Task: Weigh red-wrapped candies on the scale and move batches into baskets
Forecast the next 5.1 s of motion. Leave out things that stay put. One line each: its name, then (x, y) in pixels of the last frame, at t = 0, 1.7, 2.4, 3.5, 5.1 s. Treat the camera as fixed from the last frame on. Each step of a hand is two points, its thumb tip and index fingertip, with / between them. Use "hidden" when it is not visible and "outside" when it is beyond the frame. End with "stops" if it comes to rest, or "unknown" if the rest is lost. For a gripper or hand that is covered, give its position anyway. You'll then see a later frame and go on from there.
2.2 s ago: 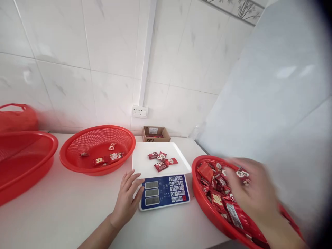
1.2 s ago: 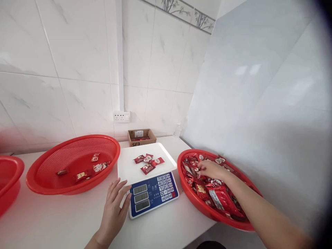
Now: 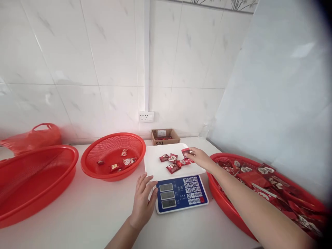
large red packet with gold emblem: (269, 217) (269, 217) hidden (184, 162) (184, 163)
small red candy with white logo: (185, 162) (265, 191) hidden hidden hidden
right hand: (186, 154)/(186, 152) (262, 185)/(259, 182) unknown

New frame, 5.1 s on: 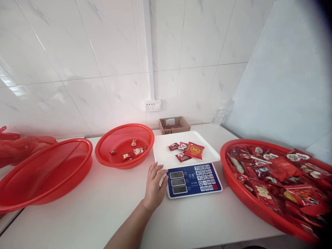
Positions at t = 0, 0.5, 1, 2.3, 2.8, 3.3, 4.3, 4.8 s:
red plastic basket: (47, 172) (47, 172) (47, 172) (47, 172) (86, 158) (112, 149) (128, 144) (125, 142)
left hand: (165, 176)/(168, 172) (165, 175)/(168, 171) (200, 159)/(194, 145) (151, 147)/(148, 136) unknown

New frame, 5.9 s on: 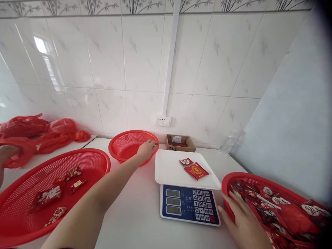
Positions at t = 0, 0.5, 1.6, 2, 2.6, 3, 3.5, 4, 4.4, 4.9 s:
large red packet with gold emblem: (196, 171) (194, 170) (127, 156) stops
dark red candy with white lettering: (154, 145) (140, 150) stops
red candy with white patch: (186, 162) (182, 163) (126, 148) stops
red and white KitKat-style candy: hidden hidden hidden hidden (232, 177) (177, 162) stops
small dark red candy: hidden hidden hidden hidden (243, 178) (196, 167) (189, 172) stops
long white and red snack packet: (240, 200) (240, 200) (240, 200) (240, 200) (240, 200) (240, 200) (240, 200) (236, 190) (222, 170) (199, 167)
left hand: (155, 146)/(156, 144) (154, 167)/(156, 161) (145, 173)/(147, 168) (152, 180)/(154, 175) (157, 186)/(161, 184) (154, 184)/(159, 181) stops
right hand: (220, 204)/(220, 194) (181, 164)/(184, 158) (161, 149)/(164, 141) (243, 197)/(239, 182) (237, 173)/(235, 171) (193, 161)/(191, 158) (224, 173)/(222, 169) (240, 197)/(238, 189) (221, 176)/(221, 171) (232, 188)/(229, 178)

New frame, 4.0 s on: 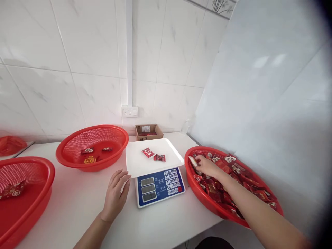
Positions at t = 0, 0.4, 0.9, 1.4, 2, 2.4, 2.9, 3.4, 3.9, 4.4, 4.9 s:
long white and red snack packet: (193, 162) (184, 150) (167, 152) stops
slim red candy packet: hidden hidden hidden hidden (204, 159) (196, 149) (161, 155) (164, 161) stops
bright red candy with round logo: hidden hidden hidden hidden hidden hidden (161, 146) (162, 151) (161, 150) (159, 152) (155, 163)
right hand: (196, 166)/(195, 161) (183, 155)/(183, 151) (191, 161)/(189, 154) (199, 169)/(196, 159) (202, 162)/(200, 157) (192, 150)/(192, 146) (159, 142)/(158, 139) (162, 146)/(159, 142) (164, 144)/(162, 140) (159, 142)/(157, 139) (160, 142)/(158, 138)

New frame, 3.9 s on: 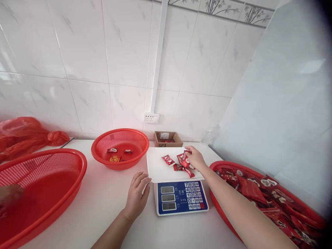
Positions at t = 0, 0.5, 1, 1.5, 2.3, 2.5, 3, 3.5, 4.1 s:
slim red candy packet: (188, 169) (188, 169) (188, 169) (188, 169) (188, 169) (192, 174) (195, 173) (230, 188) (230, 189)
bright red candy with round logo: (183, 158) (181, 160) (176, 171) stops
right hand: (186, 152)/(183, 148) (181, 150)/(179, 146) (182, 150)/(180, 146) (181, 157)/(180, 157) (206, 182)/(203, 176) (196, 176)/(194, 173) (197, 174)/(195, 165) (227, 187)/(226, 183) (229, 189)/(230, 187)

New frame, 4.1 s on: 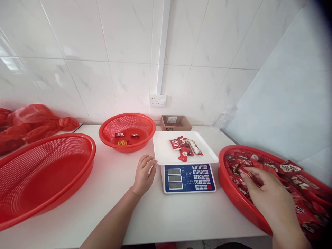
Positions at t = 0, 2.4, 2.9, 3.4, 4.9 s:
red plastic basket: (46, 176) (126, 135) stops
left hand: (154, 165)/(158, 163) (91, 144)/(97, 136) (97, 155)/(100, 136) (182, 157)/(180, 139) (140, 158)/(142, 151)

